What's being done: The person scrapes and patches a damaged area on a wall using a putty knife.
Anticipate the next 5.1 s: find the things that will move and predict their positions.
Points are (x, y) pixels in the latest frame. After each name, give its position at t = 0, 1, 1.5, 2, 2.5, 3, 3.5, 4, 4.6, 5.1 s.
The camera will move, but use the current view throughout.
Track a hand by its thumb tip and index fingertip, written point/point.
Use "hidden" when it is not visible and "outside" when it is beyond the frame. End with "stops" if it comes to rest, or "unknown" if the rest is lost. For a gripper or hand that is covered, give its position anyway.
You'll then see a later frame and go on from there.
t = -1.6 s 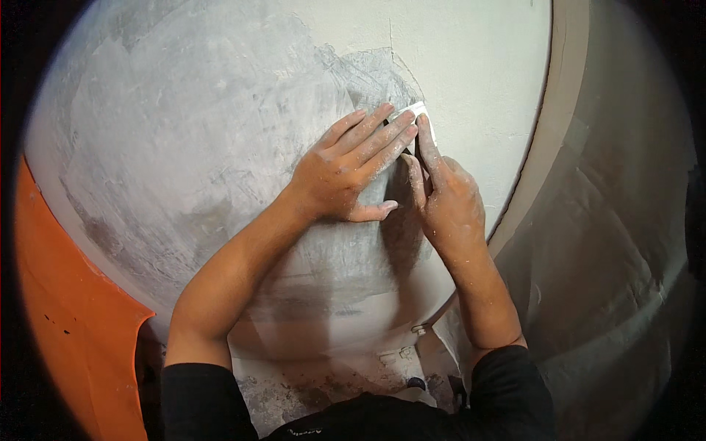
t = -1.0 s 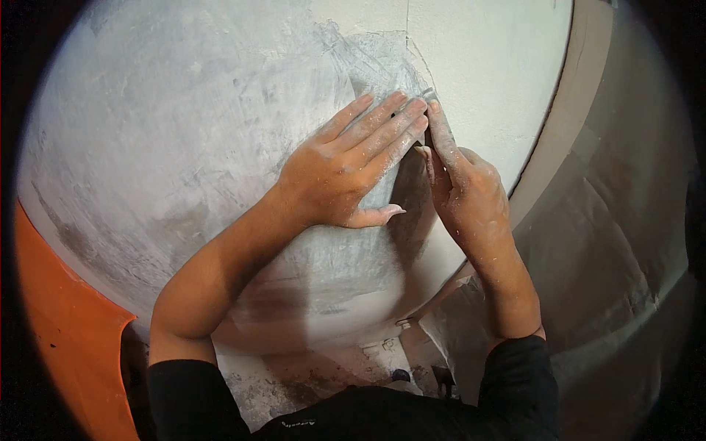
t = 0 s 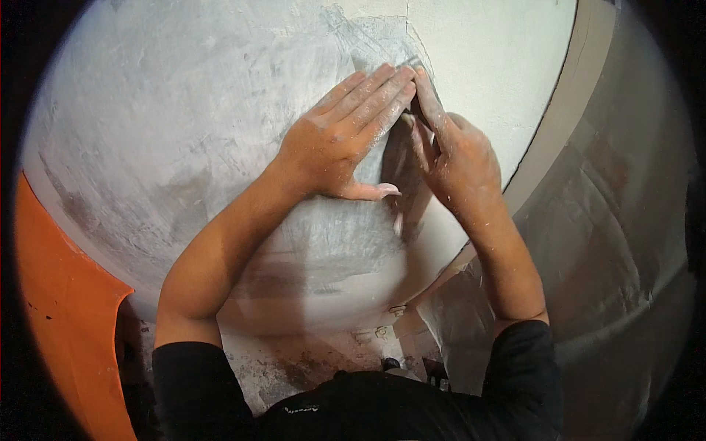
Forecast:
metal putty knife: (415, 107) (416, 117) (420, 108) (413, 89) (408, 106) (422, 182) (462, 212) (438, 146) (418, 122) (418, 117)
left hand: (396, 185)/(409, 84) (387, 179)/(418, 98) (393, 176)/(419, 86) (400, 170)/(409, 68) (404, 185)/(403, 75) (415, 140)/(403, 53) (408, 165)/(432, 86) (371, 145)/(402, 99) (391, 120)/(416, 105) (396, 114)/(418, 99)
right hand: (414, 128)/(422, 73) (418, 138)/(428, 86) (419, 125)/(429, 74) (419, 105)/(417, 55) (416, 128)/(420, 76) (418, 202)/(434, 147) (449, 223)/(477, 174) (432, 166)/(457, 118) (405, 139)/(430, 95) (416, 132)/(433, 85)

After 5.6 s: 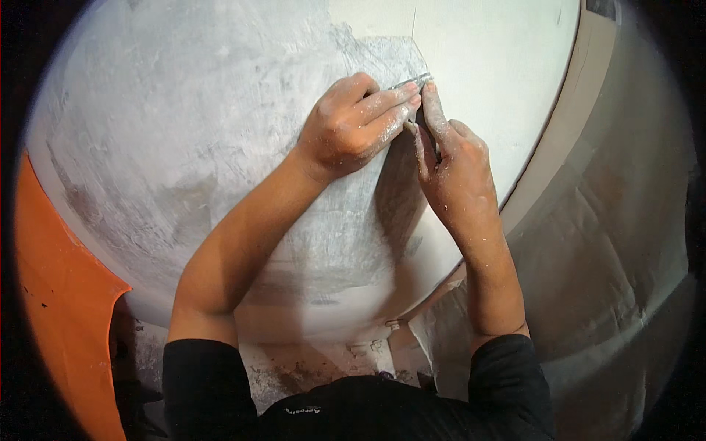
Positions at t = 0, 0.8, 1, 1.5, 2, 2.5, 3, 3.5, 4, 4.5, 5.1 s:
metal putty knife: (419, 118) (423, 247) (416, 260) (384, 255) (356, 307) (369, 288) (412, 227) (398, 222) (398, 220) (405, 211) (409, 208)
left hand: (400, 117)/(416, 101) (395, 201)/(429, 150) (356, 257)/(380, 230) (327, 294)/(324, 303) (347, 326)/(354, 333) (350, 308)/(361, 308) (400, 236)/(395, 226) (390, 214)/(385, 219) (390, 213)/(387, 218) (392, 211)/(390, 217) (395, 216)/(394, 217)
right hand: (419, 134)/(427, 86) (415, 256)/(440, 222) (414, 272)/(431, 242) (387, 265)/(382, 270) (351, 316)/(342, 320) (366, 288)/(349, 278) (410, 225)/(399, 247) (400, 225)/(388, 247) (399, 223)/(389, 239) (404, 214)/(404, 235) (410, 207)/(410, 237)

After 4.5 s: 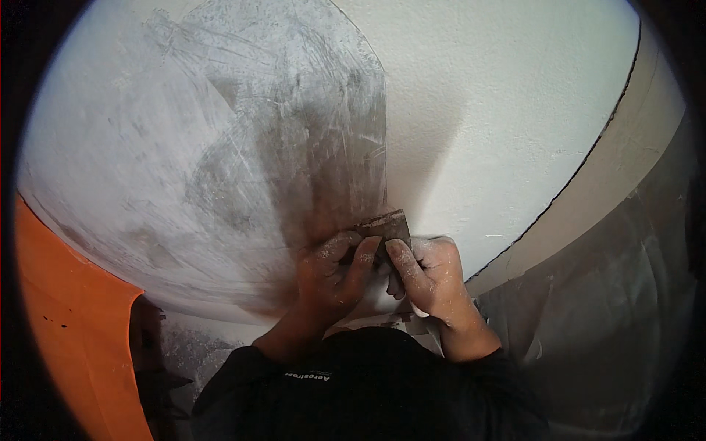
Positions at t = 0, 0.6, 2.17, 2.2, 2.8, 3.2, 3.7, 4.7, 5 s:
metal putty knife: (390, 238) (395, 235) (330, 381) (334, 383) (398, 339) (427, 289) (427, 289) (422, 263) (419, 263)
left hand: (369, 242)/(369, 246) (375, 245)/(375, 246) (302, 357)/(305, 360) (302, 356)/(305, 362) (367, 331)/(369, 330) (386, 286)/(389, 296) (408, 289)/(416, 282) (411, 281)/(413, 257) (411, 266)/(416, 241)
right hand: (387, 246)/(389, 268) (393, 239)/(394, 276) (331, 372)/(328, 380) (336, 373)/(333, 381) (398, 339)/(393, 343) (426, 293)/(418, 293) (433, 291)/(410, 303) (421, 269)/(407, 269) (417, 269)/(405, 268)

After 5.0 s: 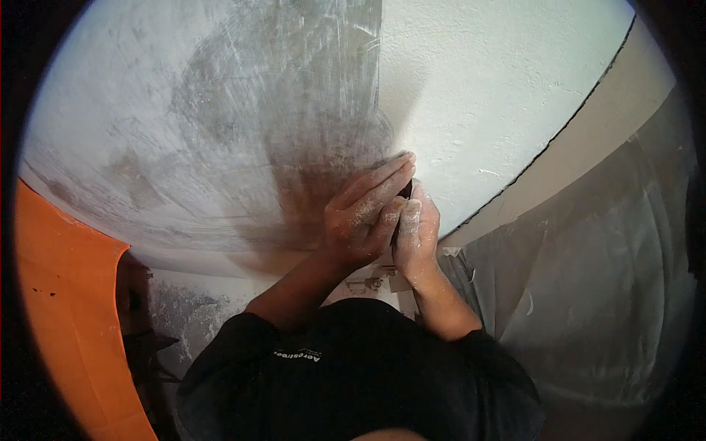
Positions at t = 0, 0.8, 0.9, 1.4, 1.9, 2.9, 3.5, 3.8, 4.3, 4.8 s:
metal putty knife: (407, 191) (406, 166) (405, 166) (406, 175) (402, 184) (417, 211) stops
left hand: (398, 192)/(405, 165) (405, 204)/(410, 182) (405, 205)/(410, 183) (405, 214)/(412, 192) (405, 221)/(411, 200) (405, 208)/(413, 206) (399, 200)/(406, 199) stops
right hand: (405, 197)/(392, 199) (412, 211)/(381, 202) (411, 211)/(382, 203) (407, 222)/(380, 213) (410, 227)/(378, 210) (412, 213)/(407, 202) (410, 205)/(400, 200) stops

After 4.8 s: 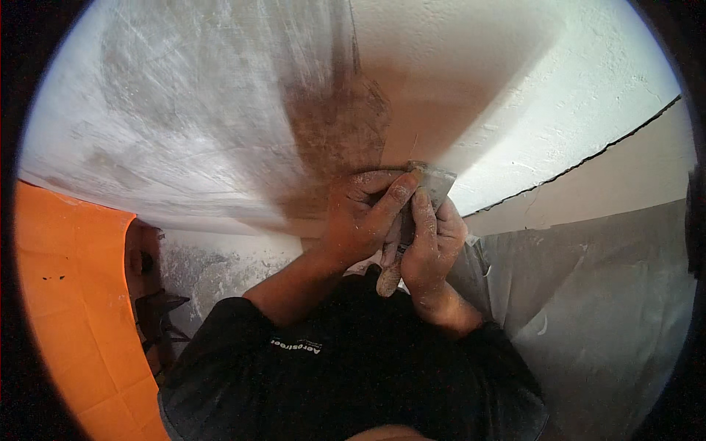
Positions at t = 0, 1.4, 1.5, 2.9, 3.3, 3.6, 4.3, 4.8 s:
metal putty knife: (425, 198) (436, 195) (437, 194) (434, 193) (445, 183) (444, 185) (440, 208) (430, 178)
left hand: (409, 180)/(416, 184) (410, 197)/(422, 178) (405, 205)/(418, 180) (432, 217)/(430, 186) (436, 218)/(436, 190) (437, 223)/(439, 196) (400, 186)/(427, 205) (409, 158)/(415, 159)
right hand: (425, 194)/(408, 187) (423, 190)/(437, 184) (422, 191)/(432, 188) (421, 187)/(429, 177) (432, 173)/(434, 167) (434, 177)/(435, 172) (447, 194)/(427, 192) (425, 169)/(407, 166)

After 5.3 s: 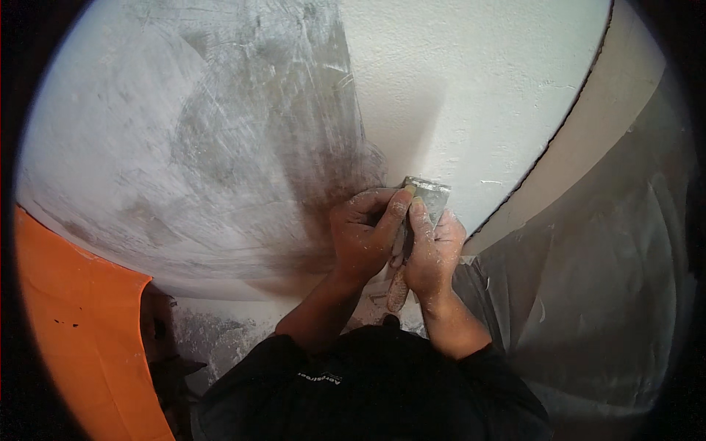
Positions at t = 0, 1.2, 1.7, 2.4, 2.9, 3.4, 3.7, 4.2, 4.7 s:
metal putty knife: (422, 205) (434, 214) (433, 211) (432, 210) (431, 211) (433, 210) (431, 208) (423, 209) (426, 215)
left hand: (402, 194)/(405, 187) (409, 214)/(424, 203) (408, 212)/(421, 201) (408, 212)/(420, 199) (410, 215)/(420, 199) (409, 212)/(421, 197) (407, 211)/(419, 198) (398, 213)/(411, 201) (402, 221)/(410, 208)
right hand: (415, 204)/(402, 208) (427, 232)/(443, 201) (428, 233)/(444, 199) (431, 231)/(446, 198) (430, 234)/(445, 199) (431, 232)/(447, 198) (435, 230)/(449, 196) (428, 230)/(441, 198) (429, 232)/(440, 199)

